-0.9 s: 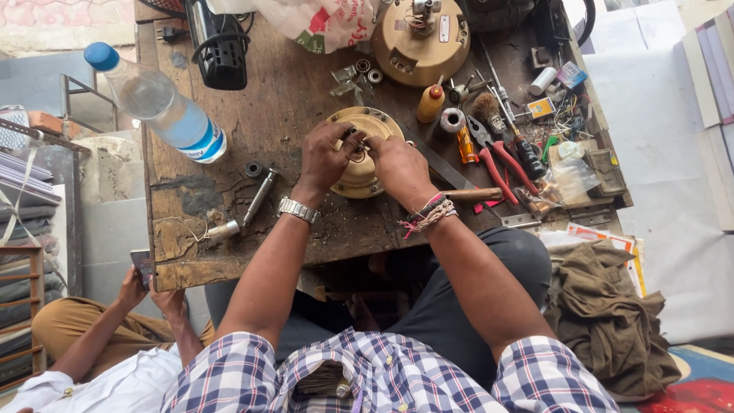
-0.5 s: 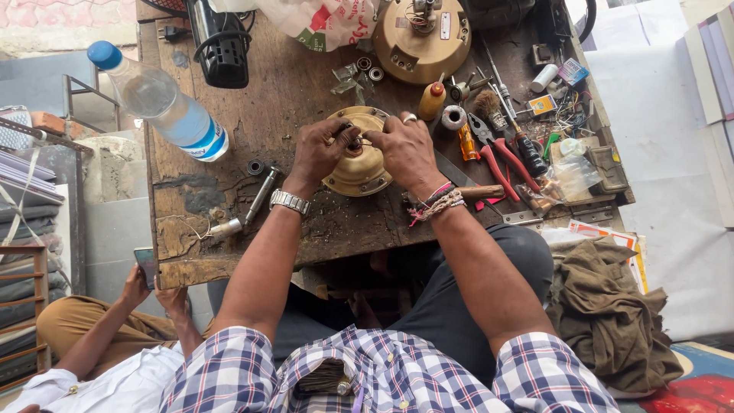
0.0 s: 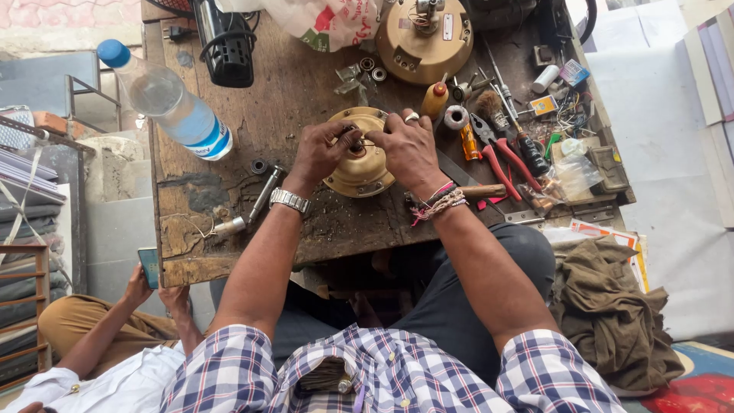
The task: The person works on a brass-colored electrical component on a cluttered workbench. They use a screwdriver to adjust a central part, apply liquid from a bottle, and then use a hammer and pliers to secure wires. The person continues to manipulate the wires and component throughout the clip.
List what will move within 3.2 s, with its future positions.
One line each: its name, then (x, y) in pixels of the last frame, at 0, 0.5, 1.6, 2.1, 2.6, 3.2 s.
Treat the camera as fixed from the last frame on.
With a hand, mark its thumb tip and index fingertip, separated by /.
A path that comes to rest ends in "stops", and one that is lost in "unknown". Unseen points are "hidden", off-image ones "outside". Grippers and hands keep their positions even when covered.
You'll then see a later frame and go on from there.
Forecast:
brass-colored round fan motor with wires: (359, 151) (357, 154) (349, 162) stops
thin green-handled blade tool: hidden (423, 164) (423, 164) (423, 164) (423, 164) (380, 177)
left hand: (361, 132)/(361, 124) (361, 134)/(353, 136) (350, 154)/(348, 140) (346, 179)/(341, 166) (339, 189)/(336, 176) (351, 186)/(341, 190)
right hand: (385, 140)/(367, 136) (364, 152)/(360, 144) (360, 162)/(354, 155) (367, 172)/(356, 164) (363, 207)/(357, 206) (368, 192)/(369, 181)

